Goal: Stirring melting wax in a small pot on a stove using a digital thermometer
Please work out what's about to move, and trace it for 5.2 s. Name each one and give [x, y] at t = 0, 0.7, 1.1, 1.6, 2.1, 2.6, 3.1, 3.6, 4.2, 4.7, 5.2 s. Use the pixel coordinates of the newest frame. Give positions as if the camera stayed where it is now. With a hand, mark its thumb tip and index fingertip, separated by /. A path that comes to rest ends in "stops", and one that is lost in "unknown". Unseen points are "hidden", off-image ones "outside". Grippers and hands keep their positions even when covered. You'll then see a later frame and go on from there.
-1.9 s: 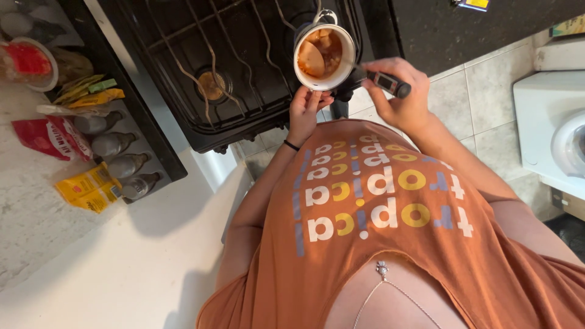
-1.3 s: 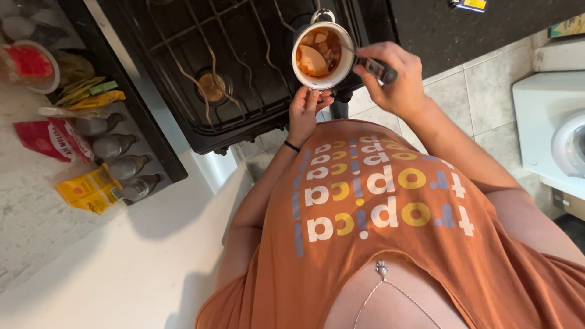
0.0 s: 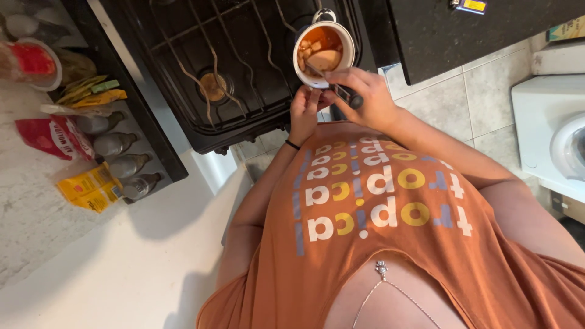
black digital probe thermometer: [344, 92] [364, 92] [364, 95] [368, 91] [366, 92] [369, 86] [371, 85] [372, 95] [373, 76] [358, 100] [370, 84]
right hand: [328, 92]/[327, 80] [350, 91]/[351, 80] [347, 96]/[348, 85] [350, 88]/[351, 77] [351, 92]/[352, 81] [352, 82]/[353, 69] [352, 84]/[354, 72] [356, 93]/[355, 83] [355, 72]/[357, 61] [342, 100]/[341, 88] [356, 80]/[356, 69]

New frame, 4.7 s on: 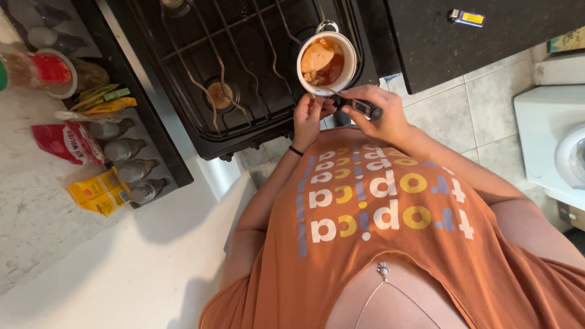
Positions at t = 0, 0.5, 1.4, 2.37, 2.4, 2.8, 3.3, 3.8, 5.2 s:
black digital probe thermometer: [360, 107] [371, 91] [356, 81] [367, 77] [368, 80] [351, 89] [370, 87] [357, 88] [350, 89]
right hand: [344, 107]/[344, 96] [357, 88]/[357, 78] [340, 79]/[341, 66] [352, 78]/[356, 66] [355, 80]/[358, 68] [334, 91]/[334, 79] [357, 88]/[357, 77] [341, 86]/[342, 74] [332, 92]/[334, 80]

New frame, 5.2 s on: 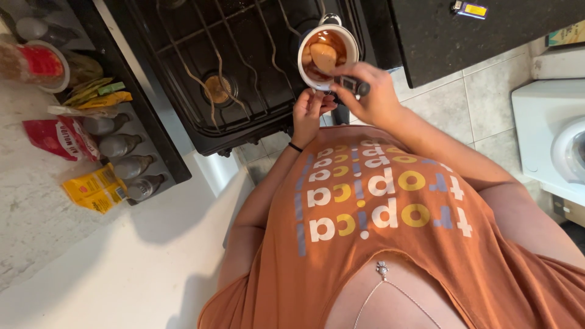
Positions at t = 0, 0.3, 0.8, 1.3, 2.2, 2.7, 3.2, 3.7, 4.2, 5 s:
black digital probe thermometer: [349, 83] [366, 64] [360, 88] [367, 68] [371, 71] [351, 94] [371, 84] [360, 93] [359, 86] [337, 93]
left hand: [318, 92]/[323, 93] [320, 91]/[325, 94] [319, 91]/[325, 94] [320, 91]/[325, 93] [318, 91]/[324, 93] [319, 93]/[324, 95] [319, 93]/[325, 92] [318, 91]/[323, 91] [320, 92]/[324, 91] [302, 104]/[306, 103]
right hand: [331, 86]/[333, 73] [349, 63]/[352, 52] [344, 91]/[349, 79] [350, 64]/[353, 53] [355, 69]/[360, 59] [335, 96]/[337, 83] [356, 86]/[360, 75] [344, 95]/[344, 84] [341, 84]/[343, 74] [327, 98]/[326, 85]

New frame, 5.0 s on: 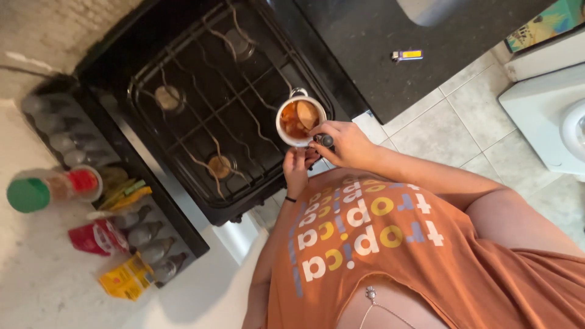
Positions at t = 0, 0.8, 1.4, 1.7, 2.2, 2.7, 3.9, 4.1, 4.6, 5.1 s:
black digital probe thermometer: [322, 139] [336, 135] [368, 116] [366, 116] [362, 129] [355, 133] [360, 125] [364, 124] [353, 138] [367, 103]
left hand: [299, 147]/[303, 146] [304, 146]/[308, 146] [317, 130]/[322, 130] [318, 131]/[322, 131] [317, 130]/[322, 129] [318, 131]/[323, 131] [317, 132]/[321, 131] [318, 132]/[322, 131] [318, 132]/[323, 133] [315, 132]/[322, 137]
right hand: [313, 144]/[311, 134] [326, 138]/[324, 127] [351, 119]/[352, 108] [353, 117]/[353, 107] [349, 130]/[349, 122] [342, 134]/[341, 124] [348, 125]/[349, 116] [347, 121]/[346, 111] [340, 139]/[339, 130] [349, 105]/[353, 97]

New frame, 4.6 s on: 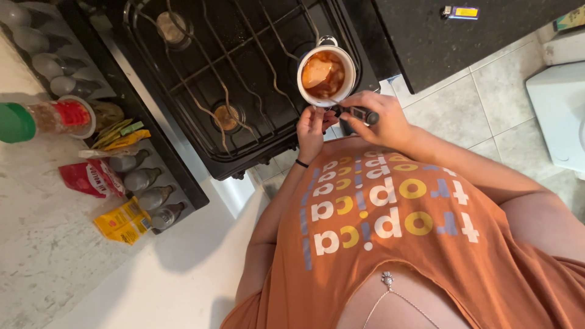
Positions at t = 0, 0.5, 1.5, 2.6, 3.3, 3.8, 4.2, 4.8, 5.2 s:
black digital probe thermometer: [358, 113] [375, 73] [326, 64] [313, 58] [309, 54] [337, 26] [353, 35] [346, 49] [332, 55]
right hand: [344, 115]/[343, 105] [355, 77]/[359, 67] [311, 77]/[315, 63] [298, 72]/[310, 60] [298, 67]/[307, 55] [314, 41]/[327, 38] [329, 46]/[341, 38] [324, 61]/[334, 50] [316, 67]/[326, 53]

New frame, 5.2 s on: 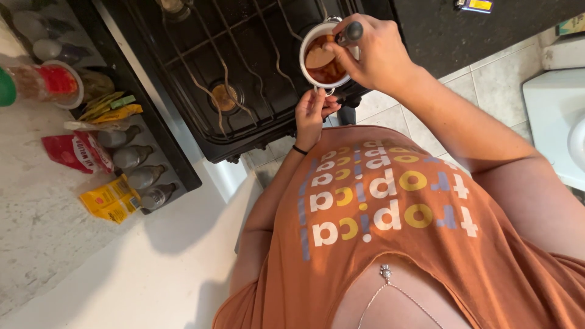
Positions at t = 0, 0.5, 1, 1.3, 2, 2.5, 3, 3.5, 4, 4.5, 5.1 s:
black digital probe thermometer: [346, 35] [333, 34] [332, 35] [361, 12] [349, 52] [349, 34] [339, 37] [343, 42] [339, 41] [346, 41] [353, 29]
right hand: [327, 46]/[340, 32] [317, 46]/[330, 34] [315, 47]/[330, 38] [337, 17]/[347, 17] [332, 65]/[331, 49] [328, 48]/[338, 36] [323, 50]/[335, 37] [327, 53]/[341, 39] [323, 52]/[338, 40] [330, 51]/[341, 40] [336, 38]/[345, 29]

